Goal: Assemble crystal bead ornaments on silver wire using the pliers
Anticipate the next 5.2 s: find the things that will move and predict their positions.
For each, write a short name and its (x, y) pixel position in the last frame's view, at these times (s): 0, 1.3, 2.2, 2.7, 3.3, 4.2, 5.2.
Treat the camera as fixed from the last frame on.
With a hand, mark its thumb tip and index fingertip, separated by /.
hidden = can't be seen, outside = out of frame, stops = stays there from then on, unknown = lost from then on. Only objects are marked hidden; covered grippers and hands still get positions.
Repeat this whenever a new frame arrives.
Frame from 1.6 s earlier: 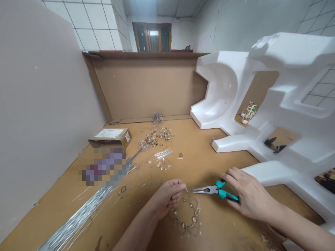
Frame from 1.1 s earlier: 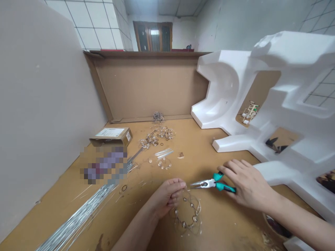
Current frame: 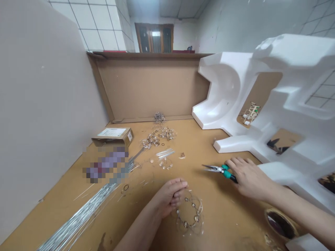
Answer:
teal-handled needle-nose pliers: (222, 170) (216, 187) (214, 187) (214, 189) (227, 192) (217, 200) (219, 199)
left hand: (187, 184)/(185, 189) (187, 180)/(187, 183) (189, 187)/(185, 191) (190, 189)/(186, 193) (193, 192)/(188, 200) (195, 192)/(188, 200) (196, 194)/(187, 201)
right hand: (235, 175)/(229, 171) (231, 193)/(225, 188) (223, 183)/(219, 178) (227, 185)/(224, 186) (256, 193)/(244, 191) (234, 188)/(220, 187) (237, 190)/(222, 189)

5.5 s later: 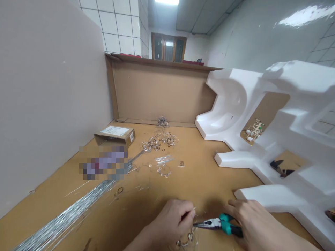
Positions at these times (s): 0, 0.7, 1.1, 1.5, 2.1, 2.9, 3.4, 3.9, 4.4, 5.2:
teal-handled needle-nose pliers: (220, 223) (217, 207) (227, 214) (226, 210) stops
crystal bead and wire ring ornament: (187, 236) (184, 229) (183, 230) (184, 229) (184, 227) (189, 229) (187, 227) (185, 228) (183, 225) (185, 230)
left hand: (194, 212)/(184, 221) (188, 199)/(181, 208) (189, 203)/(186, 209) (184, 200)/(181, 206) (174, 217)/(175, 211) (179, 213)/(185, 214) (182, 212)/(184, 198) (179, 213)/(185, 206) (177, 209)/(183, 202) (180, 215)/(187, 210)
right hand: (244, 229)/(233, 226) (222, 212)/(218, 202) (210, 202)/(203, 194) (187, 199)/(186, 202) (188, 194)/(189, 198) (190, 198)/(189, 203) (190, 198)/(189, 202) (187, 203)/(188, 206) (190, 202)/(189, 204) (188, 206)/(188, 211)

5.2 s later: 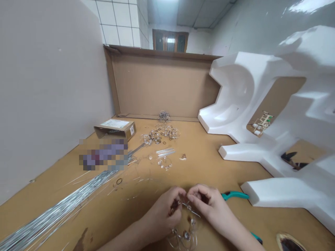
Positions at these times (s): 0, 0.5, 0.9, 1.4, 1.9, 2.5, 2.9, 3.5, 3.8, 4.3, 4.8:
crystal bead and wire ring ornament: (186, 222) (186, 219) (189, 222) (181, 218) (189, 213) (190, 210) (191, 213) (190, 216) (190, 216) (191, 218) (191, 220)
left hand: (181, 207)/(188, 201) (179, 198)/(185, 188) (188, 204)/(192, 201) (181, 189)/(179, 192) (181, 190)/(181, 192) (179, 188)/(179, 190) (181, 190)/(182, 192) (182, 198)/(189, 202) (179, 198)/(185, 205) (178, 204)/(180, 213) (179, 206)/(182, 212)
right hand: (189, 197)/(189, 202) (187, 198)/(188, 203) (185, 200)/(186, 205) (187, 214)/(189, 214) (192, 200)/(190, 201) (200, 203)/(188, 185) (190, 201)/(189, 200) (192, 206)/(190, 204) stops

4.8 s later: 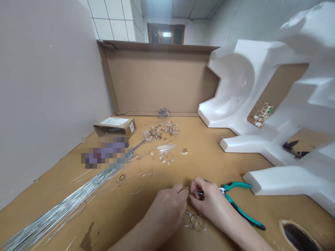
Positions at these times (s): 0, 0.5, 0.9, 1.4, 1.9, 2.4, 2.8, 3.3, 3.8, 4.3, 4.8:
crystal bead and wire ring ornament: (194, 211) (191, 203) (190, 205) (192, 204) (193, 204) (193, 202) (193, 203) (195, 205) (190, 202) (193, 202) (190, 207)
left hand: (182, 198)/(185, 204) (185, 184)/(187, 191) (184, 183)/(186, 191) (183, 187)/(182, 196) (183, 188)/(184, 198) (183, 189)/(184, 199) (179, 189)/(180, 199) (179, 188)/(182, 196) (180, 187)/(181, 194) (185, 185)/(180, 189) (183, 187)/(182, 187)
right hand: (194, 195)/(194, 195) (197, 187)/(192, 190) (196, 193)/(190, 194) (190, 193)/(191, 193) (190, 192)/(192, 194) (191, 192)/(192, 193) (191, 191)/(193, 193) (191, 189)/(194, 192) stops

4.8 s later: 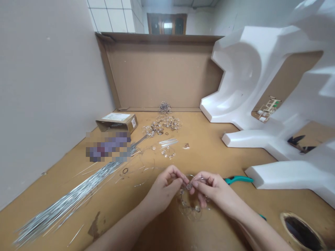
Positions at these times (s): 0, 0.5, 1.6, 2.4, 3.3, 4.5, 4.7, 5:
teal-handled needle-nose pliers: (231, 181) (231, 181) (231, 181) (227, 188) (221, 201) (227, 207) (227, 210) (230, 208)
crystal bead and wire ring ornament: (191, 199) (190, 203) (189, 209) (188, 215) (188, 220) (190, 217) (191, 218) (194, 203)
left hand: (185, 180)/(184, 180) (191, 181)/(189, 184) (190, 179)/(186, 186) (189, 184)/(187, 191) (190, 188)/(190, 196) (191, 189)/(192, 197) (192, 188)/(192, 195) (188, 180)/(187, 180)
right hand: (192, 180)/(193, 189) (192, 187)/(194, 190) (193, 193)/(193, 194) (255, 216)/(230, 181) (263, 212)/(238, 200) (265, 216)/(252, 213) (263, 221)/(253, 221) unknown

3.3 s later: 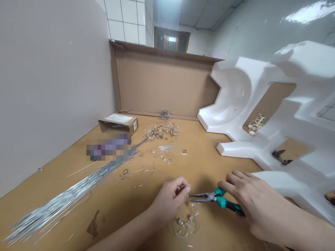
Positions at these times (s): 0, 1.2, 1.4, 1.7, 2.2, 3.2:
teal-handled needle-nose pliers: (217, 197) (222, 203) (222, 205) (224, 204) (227, 202) (221, 193)
crystal bead and wire ring ornament: (186, 218) (188, 215) (190, 216) (193, 202) (194, 203) (185, 197)
left hand: (189, 188)/(189, 196) (190, 189)/(191, 197) (191, 188)/(191, 195) (188, 180)/(186, 181) (191, 185)/(185, 187) (186, 175)/(180, 184)
right hand: (250, 211)/(230, 200) (252, 214)/(241, 211) (250, 218)/(242, 218) unknown

